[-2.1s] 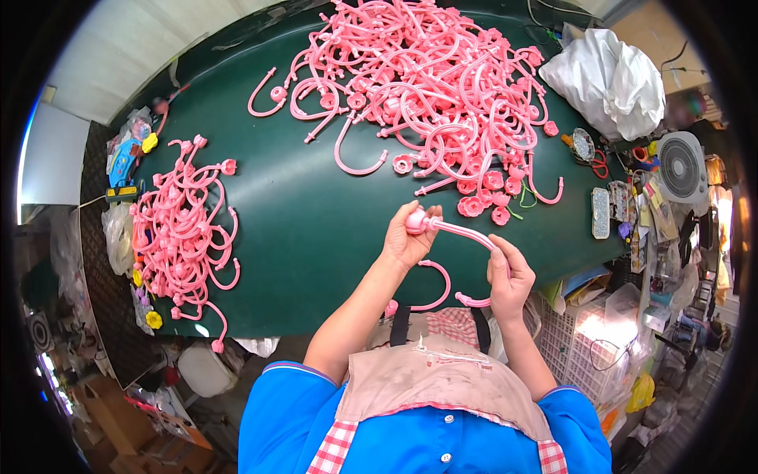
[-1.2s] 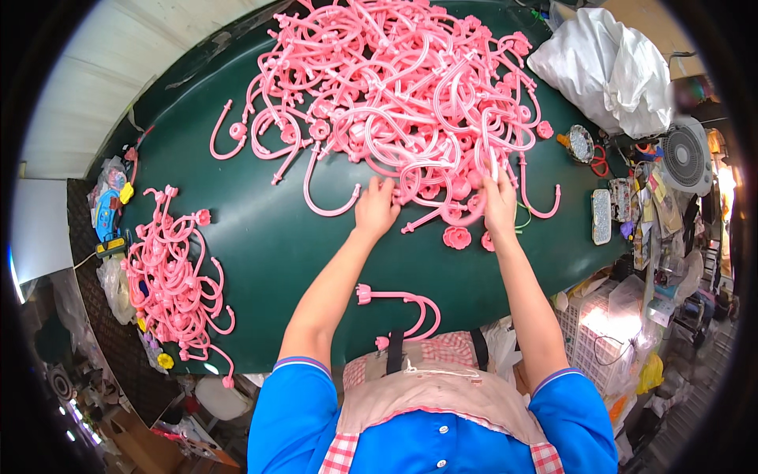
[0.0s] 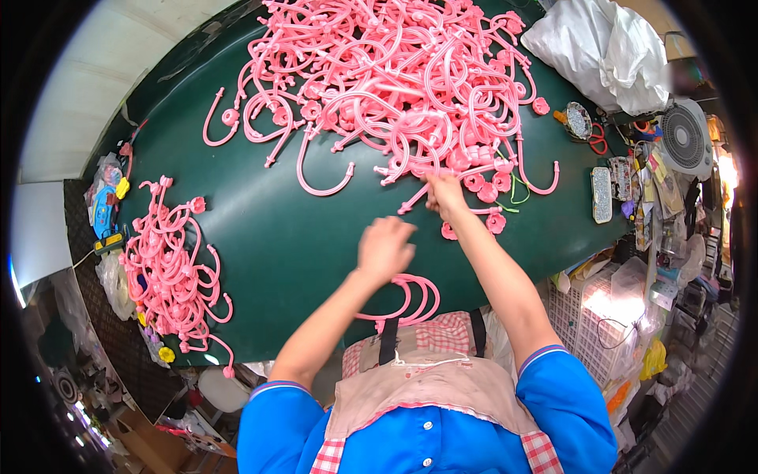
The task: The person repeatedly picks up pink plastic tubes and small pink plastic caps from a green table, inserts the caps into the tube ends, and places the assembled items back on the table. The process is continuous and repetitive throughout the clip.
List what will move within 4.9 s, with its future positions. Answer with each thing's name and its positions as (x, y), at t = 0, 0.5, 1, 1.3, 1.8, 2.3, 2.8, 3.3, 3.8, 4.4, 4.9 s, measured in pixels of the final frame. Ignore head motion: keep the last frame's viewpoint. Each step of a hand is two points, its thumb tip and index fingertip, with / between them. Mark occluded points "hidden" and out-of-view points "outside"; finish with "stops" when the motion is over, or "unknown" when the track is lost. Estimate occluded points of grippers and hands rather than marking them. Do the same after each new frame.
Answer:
pink curved tube: (424, 190) (508, 181) (404, 315) hidden hidden hidden hidden hidden hidden hidden hidden
pink curved tube: hidden (452, 199) (452, 199) (465, 171) (450, 224) (411, 250) (376, 304) hidden hidden hidden hidden
pink plastic cap: hidden (438, 174) (438, 174) (429, 182) (414, 193) (390, 220) (386, 268) hidden hidden hidden hidden
pink curved tube: hidden hidden hidden hidden hidden hidden (489, 121) (502, 158) (398, 255) (373, 300) hidden
pink plastic cap: hidden hidden hidden hidden hidden hidden (380, 150) (400, 220) (399, 235) (383, 260) (383, 260)
pink curved tube: hidden hidden hidden hidden hidden hidden hidden hidden hidden (435, 87) (529, 91)
left hand: (408, 249)/(410, 229) (428, 202)/(429, 202) (383, 246)/(384, 235) (442, 191)/(448, 169) (400, 171)/(412, 170) (385, 201)/(397, 204) (410, 175)/(388, 152) (393, 205)/(397, 198) (386, 217)/(398, 216) (406, 184)/(401, 153) (420, 184)/(424, 156)
right hand: (423, 172)/(422, 180) (495, 185)/(488, 191) (445, 248)/(455, 224) (441, 200)/(450, 194) (466, 240)/(460, 261) (422, 265)/(420, 286) (482, 139)/(486, 138) (470, 183)/(467, 188) (409, 252)/(409, 242) (443, 113)/(446, 99) (529, 111)/(528, 108)

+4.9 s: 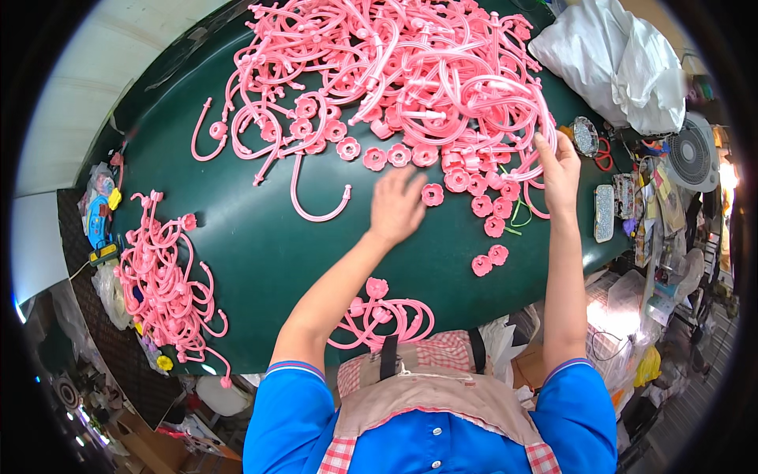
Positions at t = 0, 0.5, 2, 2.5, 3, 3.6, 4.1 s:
pink curved tube: (540, 113) (484, 191) hidden hidden hidden hidden hidden
pink plastic cap: (432, 194) (417, 230) (372, 291) hidden hidden hidden hidden
pink curved tube: hidden hidden (481, 192) (435, 225) (423, 315) hidden hidden
pink plastic cap: hidden hidden (384, 207) (400, 246) (397, 241) (373, 287) (373, 287)
pink plastic cap: hidden hidden (383, 230) (394, 267) (387, 266) (328, 269) (372, 253)
pink curved tube: hidden hidden hidden hidden hidden (531, 41) (439, 258)
left hand: (418, 205)/(424, 176) (419, 211)/(418, 217) (384, 199)/(385, 197) (390, 232)/(394, 227) (386, 234)/(391, 230) (319, 236)/(337, 246) (373, 220)/(391, 239)
right hand: (539, 135)/(538, 130) (515, 210)/(504, 212) (440, 212)/(429, 210) (417, 263)/(414, 255) (411, 272)/(401, 256) (564, 64)/(552, 58) (455, 280)/(445, 264)

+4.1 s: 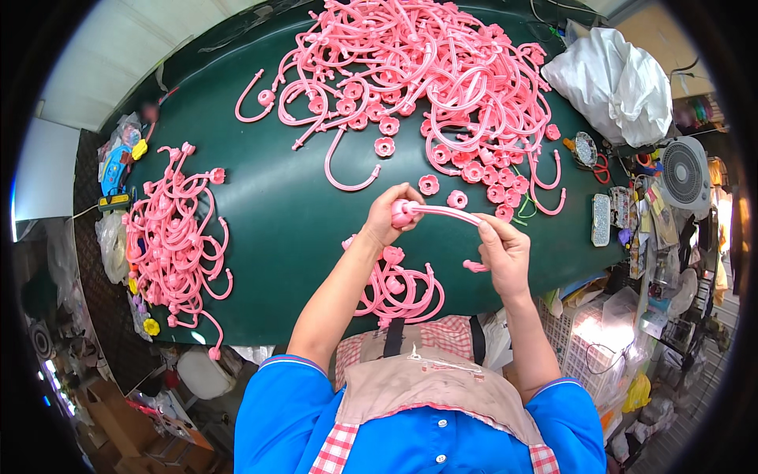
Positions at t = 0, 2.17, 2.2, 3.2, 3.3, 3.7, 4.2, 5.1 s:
pink curved tube: hidden hidden hidden (485, 109) (488, 135) (462, 160) hidden hidden
pink plastic cap: hidden hidden hidden (385, 117) (389, 126) (402, 191) hidden hidden
pink curved tube: (334, 182) (334, 182) (334, 182) (334, 182) (334, 182) (334, 182) (342, 194) (433, 162)
left hand: (407, 184)/(421, 203) (389, 170)/(404, 175) (387, 177)/(410, 182) (398, 143)/(391, 113) (399, 149)/(396, 123) (398, 170)/(414, 173) (338, 194)/(340, 182) (372, 144)/(389, 145)
right hand: (481, 227)/(471, 216) (464, 179)/(460, 191) (471, 167)/(463, 180) (469, 119)/(460, 122) (471, 138)/(461, 140) (419, 188)/(415, 185) (370, 166)/(383, 163) (396, 158)/(397, 149)

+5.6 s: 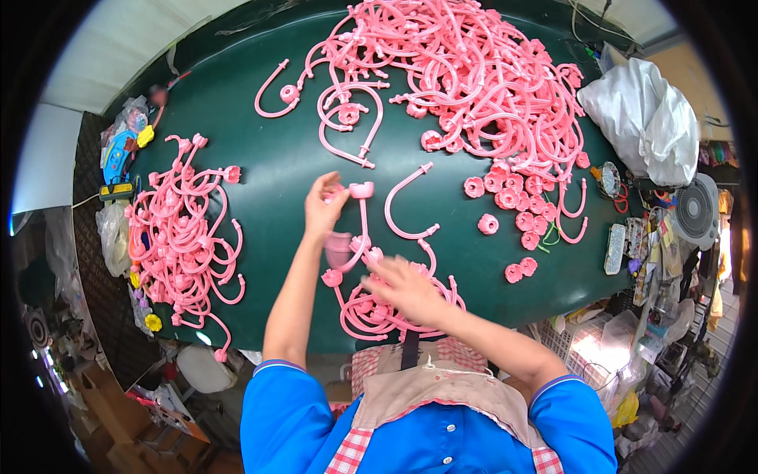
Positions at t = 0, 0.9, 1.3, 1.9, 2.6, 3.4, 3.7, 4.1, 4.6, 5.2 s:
pink curved tube: (390, 211) (491, 186) (477, 186) (376, 228) (279, 271) (279, 271) hidden hidden hidden hidden
pink plastic cap: hidden (338, 187) (413, 217) (319, 224) (242, 231) (242, 231) (242, 231) hidden hidden hidden
pink plastic cap: (333, 192) (337, 220) (415, 249) (324, 227) (363, 233) hidden hidden hidden hidden hidden
pink curved tube: hidden hidden hidden (472, 104) (449, 223) (415, 242) (367, 268) hidden hidden hidden
pink curved tube: hidden hidden hidden hidden hidden hidden (466, 135) (594, 113) (538, 182) (463, 265)
pink plastic cap: hidden hidden hidden hidden hidden hidden (431, 158) (431, 158) (424, 192) (410, 249)
left hand: (347, 194)/(340, 179) (347, 188)/(340, 184) (394, 198)/(419, 200) (331, 221)/(320, 201) (349, 192)/(370, 200) (392, 209)/(394, 184) (329, 253)/(328, 248) (395, 197)/(394, 170) (411, 172)/(426, 177) (401, 229)/(411, 232)
right hand: (385, 290)/(373, 280) (464, 227)/(461, 229) (438, 230)/(439, 217) (445, 110)/(447, 116) (474, 237)/(464, 230) (454, 208)/(459, 188) (488, 137)/(486, 133) (589, 121)/(571, 123) (543, 202)/(530, 207) (507, 234)/(478, 227)

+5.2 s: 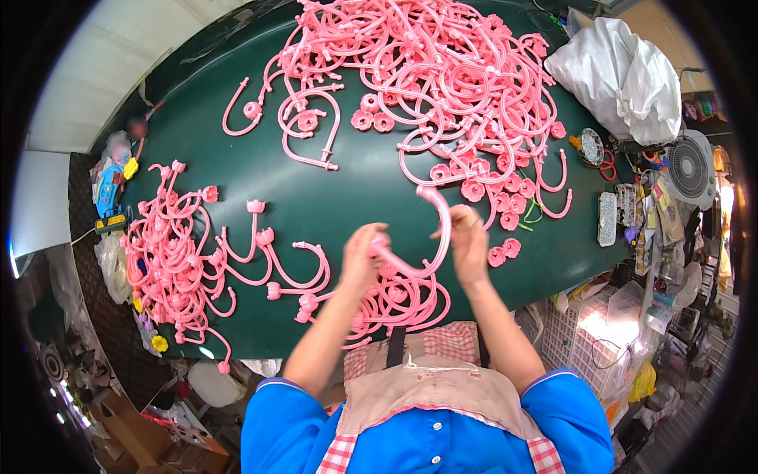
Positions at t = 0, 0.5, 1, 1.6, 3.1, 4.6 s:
pink curved tube: hidden (503, 176) (490, 204) hidden hidden hidden
pink plastic cap: hidden (377, 107) (367, 191) (362, 251) hidden hidden
pink curved tube: hidden hidden hidden hidden (409, 196) (301, 256)
left hand: (371, 226)/(382, 227) (394, 131)/(387, 103) (357, 164)/(367, 171) (373, 179)/(364, 155) (395, 137)/(383, 117) (424, 193)/(418, 179)
right hand: (476, 219)/(446, 214) (505, 185)/(504, 179) (487, 207)/(488, 195) (453, 211)/(462, 189) (447, 182)/(444, 171) (475, 138)/(474, 123)

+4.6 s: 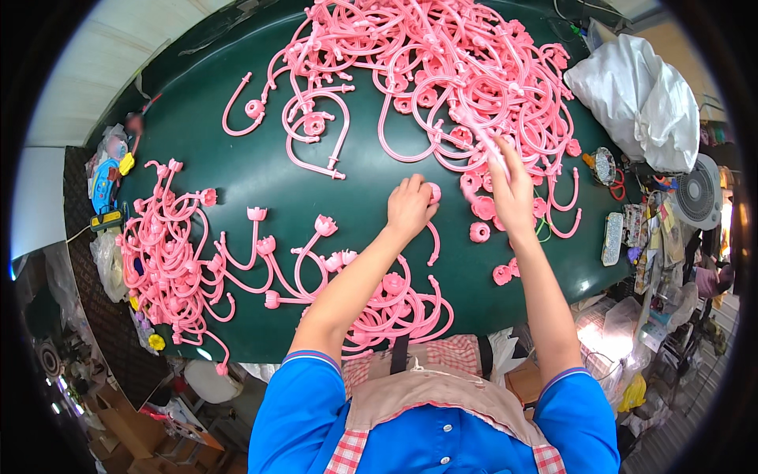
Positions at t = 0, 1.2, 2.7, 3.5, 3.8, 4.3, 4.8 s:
pink plastic cap: (314, 123) (339, 153) hidden hidden hidden hidden hidden
pink curved tube: hidden hidden hidden (473, 141) (559, 183) (426, 271) hidden
pink plastic cap: hidden hidden hidden (481, 207) (460, 208) (373, 234) hidden
left hand: (431, 205)/(426, 189) (352, 148)/(341, 149) (406, 173)/(410, 178) (481, 228)/(485, 201) (465, 195)/(465, 193) (389, 240)/(383, 244) (465, 246)/(470, 233)
right hand: (492, 157)/(491, 140) (389, 180)/(396, 172) (456, 181)/(450, 178) (501, 131)/(500, 119) (536, 192)/(522, 189) (490, 221)/(498, 195) (582, 130)/(576, 127)

